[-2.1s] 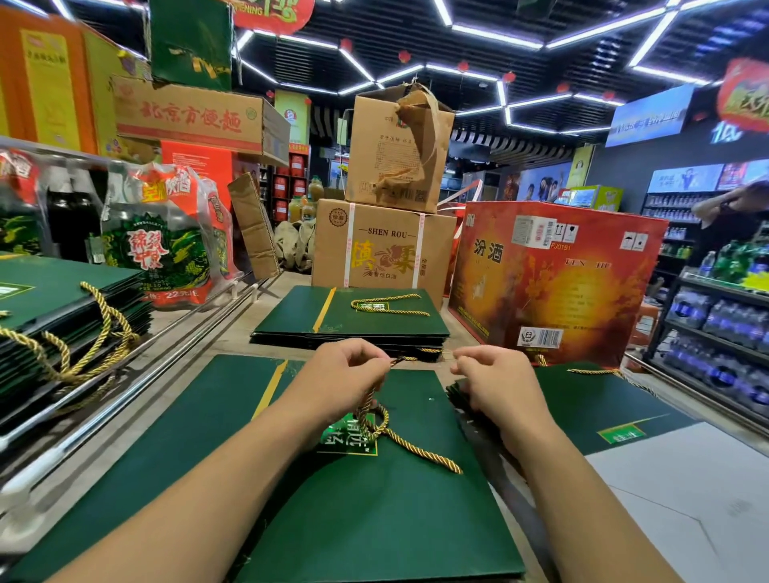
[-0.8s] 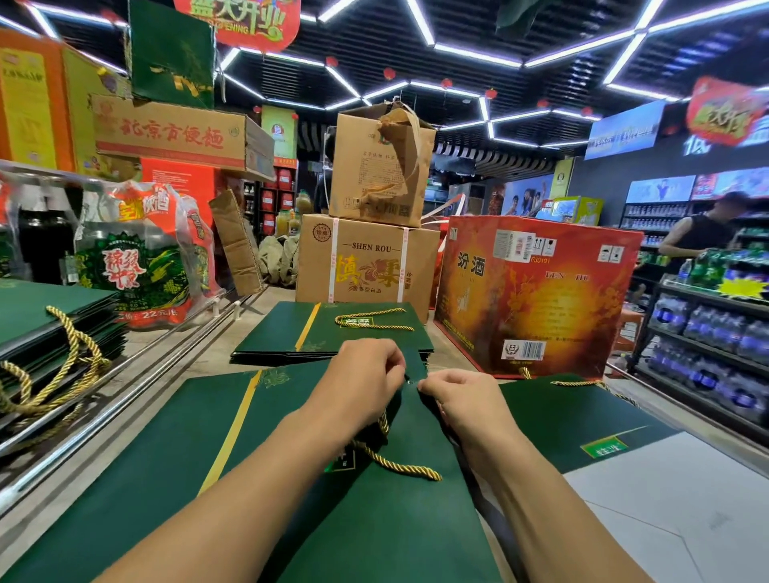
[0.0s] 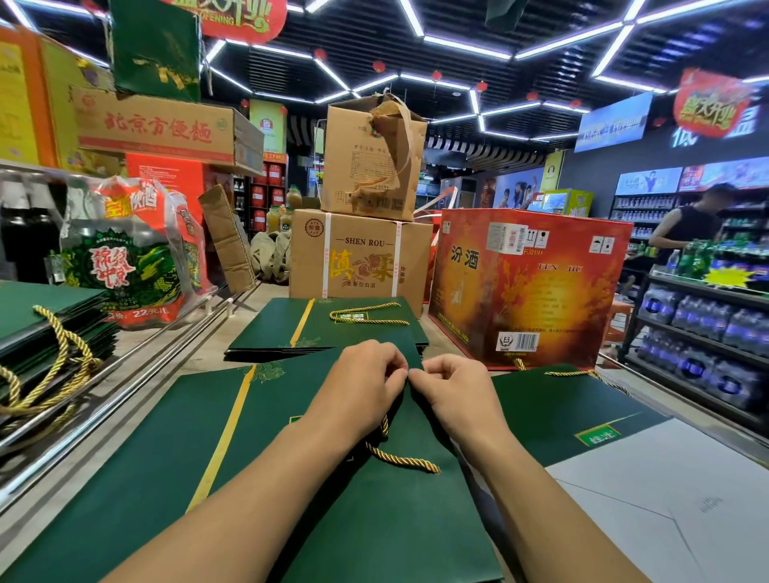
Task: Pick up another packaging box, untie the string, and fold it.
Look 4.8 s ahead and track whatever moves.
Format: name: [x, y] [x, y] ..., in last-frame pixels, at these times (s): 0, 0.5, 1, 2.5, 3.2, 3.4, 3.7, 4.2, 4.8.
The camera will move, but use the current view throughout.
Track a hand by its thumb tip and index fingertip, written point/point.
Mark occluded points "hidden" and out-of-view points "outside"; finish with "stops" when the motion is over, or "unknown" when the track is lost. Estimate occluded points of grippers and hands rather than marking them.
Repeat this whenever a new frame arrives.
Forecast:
green gift bag with gold rope handles: [306, 457] [302, 447] [301, 450] [347, 450] [290, 473] [289, 473] [279, 489] [289, 471] [338, 305]
left hand: [405, 364]/[405, 365] [395, 348]/[399, 352] [399, 350]/[401, 351] [331, 366]/[323, 391] [244, 464]/[202, 427] [241, 466]/[196, 432] [240, 469]/[192, 435] [218, 460]/[155, 433] [226, 352]/[204, 334]
right hand: [412, 374]/[412, 385] [412, 352]/[400, 365] [403, 360]/[395, 344] [436, 364]/[445, 397] [357, 475]/[398, 428] [361, 478]/[400, 430] [416, 465]/[457, 484] [437, 475]/[442, 455] [450, 354]/[447, 346]

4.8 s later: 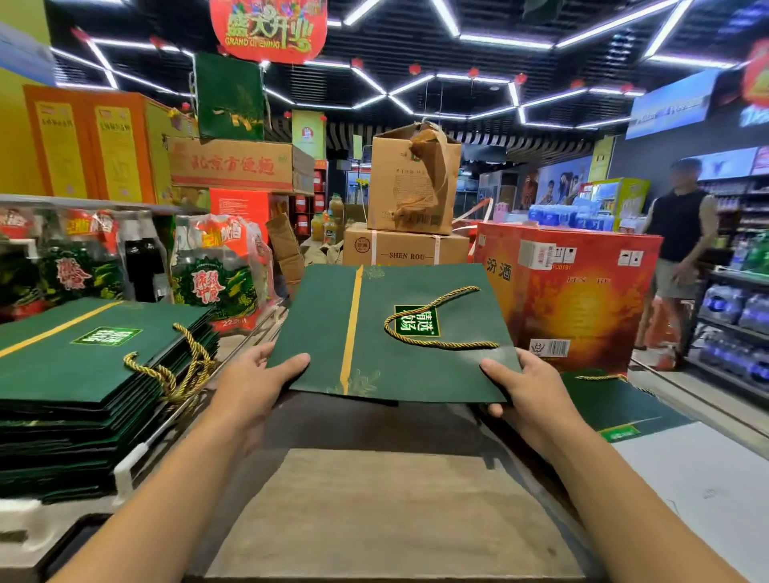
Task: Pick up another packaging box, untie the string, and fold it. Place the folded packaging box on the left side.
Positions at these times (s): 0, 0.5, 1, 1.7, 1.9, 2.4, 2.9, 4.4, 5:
green gift bag with gold rope handles: [394, 327] [390, 295] [383, 324] stops
green gift bag with gold rope handles: [637, 442] [637, 442] [637, 442] [637, 442] [637, 442] [619, 456] [526, 404] [364, 412] [349, 433]
left hand: [310, 359]/[290, 344] [327, 325]/[304, 312] [324, 340]/[307, 333] [470, 373]/[448, 364] [543, 410]/[487, 409] [545, 444]/[517, 450] [437, 384]/[433, 370] [370, 489]/[386, 424] [421, 510]/[427, 463]
right hand: [482, 361]/[480, 355] [452, 313]/[457, 312] [444, 325]/[458, 328] [530, 380]/[552, 375] [604, 414]/[636, 427] [679, 439]/[724, 457] [631, 397]/[635, 403] [469, 431]/[463, 426] [511, 393]/[502, 394]

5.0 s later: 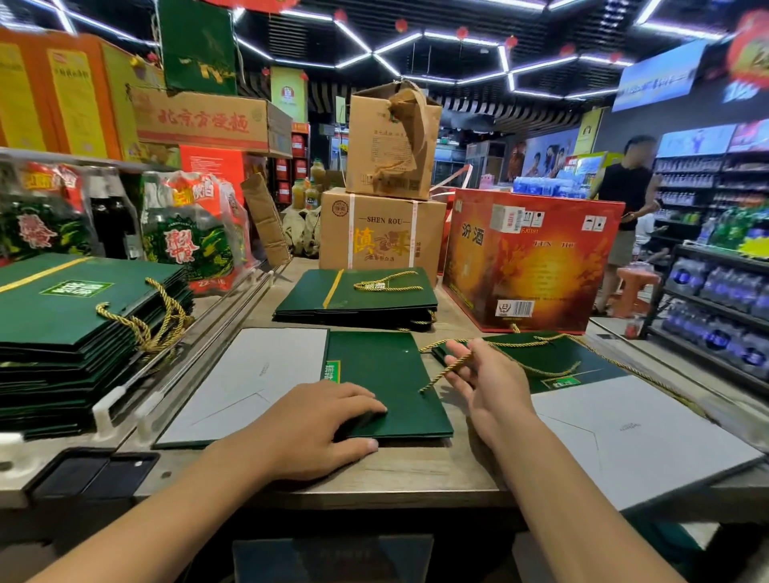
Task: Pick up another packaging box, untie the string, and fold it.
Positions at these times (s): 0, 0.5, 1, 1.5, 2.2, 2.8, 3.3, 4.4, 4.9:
green gift bag with gold rope handles: [322, 382] [319, 387] [314, 392] [311, 395] [310, 395] [312, 399] [316, 396] [320, 394] [322, 395]
left hand: [382, 440]/[391, 403] [410, 357]/[405, 358] [398, 344]/[396, 341] [396, 353]/[392, 344] [389, 313]/[392, 319] [389, 329]/[394, 328] [395, 319]/[397, 319] [406, 321]/[409, 320] [401, 315]/[403, 313]
right hand: [471, 342]/[462, 344] [420, 326]/[412, 331] [402, 318]/[391, 324] [430, 316]/[422, 320] [425, 327]/[416, 331] [417, 344]/[423, 355] [411, 335]/[408, 337] [410, 326]/[412, 325] [403, 322]/[398, 311]

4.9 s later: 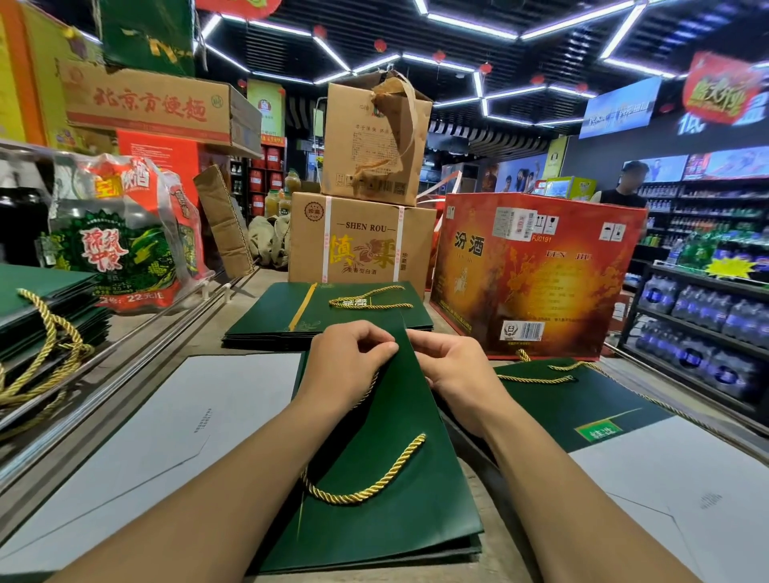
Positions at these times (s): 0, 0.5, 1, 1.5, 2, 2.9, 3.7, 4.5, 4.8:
green gift bag with gold rope handles: [286, 442] [287, 443] [300, 441] [304, 439] [300, 421] [315, 278] [310, 442] [303, 441] [294, 440]
left hand: [393, 341]/[395, 339] [382, 337]/[388, 342] [390, 385]/[363, 406] [328, 361]/[308, 392] [294, 352]/[281, 371] [143, 277]/[121, 284] [197, 448]/[135, 443] [338, 381]/[321, 403] [396, 375]/[399, 390]
right hand: [396, 352]/[388, 336] [399, 354]/[388, 342] [414, 369]/[423, 387] [424, 363]/[437, 385] [425, 340]/[429, 366] [485, 277]/[480, 280] [438, 425]/[445, 444] [396, 385]/[393, 398] [387, 413]/[377, 420]

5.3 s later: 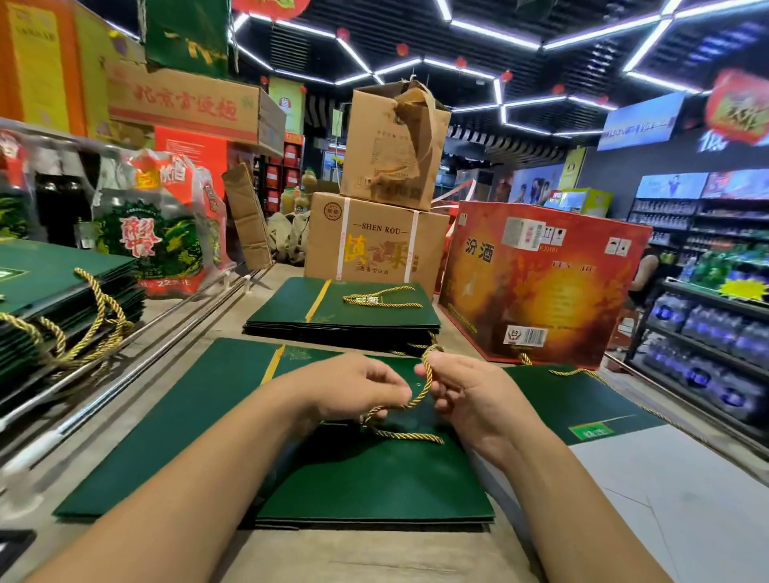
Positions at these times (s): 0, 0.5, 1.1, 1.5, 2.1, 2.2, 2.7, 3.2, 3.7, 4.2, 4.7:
left hand: [411, 389]/[412, 398] [397, 362]/[408, 358] [406, 368]/[406, 369] [415, 372]/[417, 356] [403, 368]/[403, 378] [385, 363]/[387, 373] [376, 371]/[377, 382] [401, 347]/[403, 349] [417, 347]/[418, 348] [420, 344]/[416, 347] [413, 336]/[414, 337]
right hand: [426, 359]/[415, 368] [429, 376]/[431, 359] [411, 377]/[416, 371] [419, 368]/[420, 372] [420, 368]/[420, 372] [442, 361]/[430, 374] [438, 361]/[433, 370] [421, 351]/[422, 360] [420, 346]/[423, 359] [419, 349]/[424, 363] [416, 350]/[410, 321]

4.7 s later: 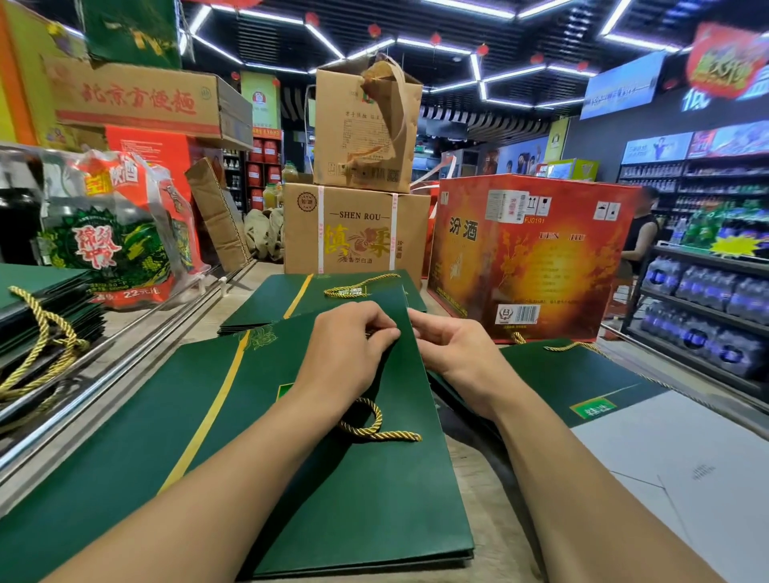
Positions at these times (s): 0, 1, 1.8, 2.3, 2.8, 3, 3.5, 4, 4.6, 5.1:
green gift bag with gold rope handles: [282, 427] [305, 422] [313, 424] [295, 428] [289, 433] [291, 441] [300, 348] [340, 232] [332, 287] [339, 286]
left hand: [394, 326]/[395, 327] [384, 358]/[368, 380] [294, 376]/[282, 369] [275, 449]/[247, 400] [192, 457]/[110, 433] [217, 482]/[110, 464] [149, 436]/[117, 376] [255, 273]/[235, 253] [278, 294]/[251, 292] [290, 283]/[271, 287]
right hand: [397, 341]/[389, 310] [413, 343]/[409, 358] [418, 357]/[429, 363] [341, 451]/[365, 401] [408, 440]/[464, 455] [418, 475]/[471, 465] [451, 423]/[472, 384] [422, 286]/[451, 268] [396, 294]/[421, 289] [408, 284]/[435, 283]

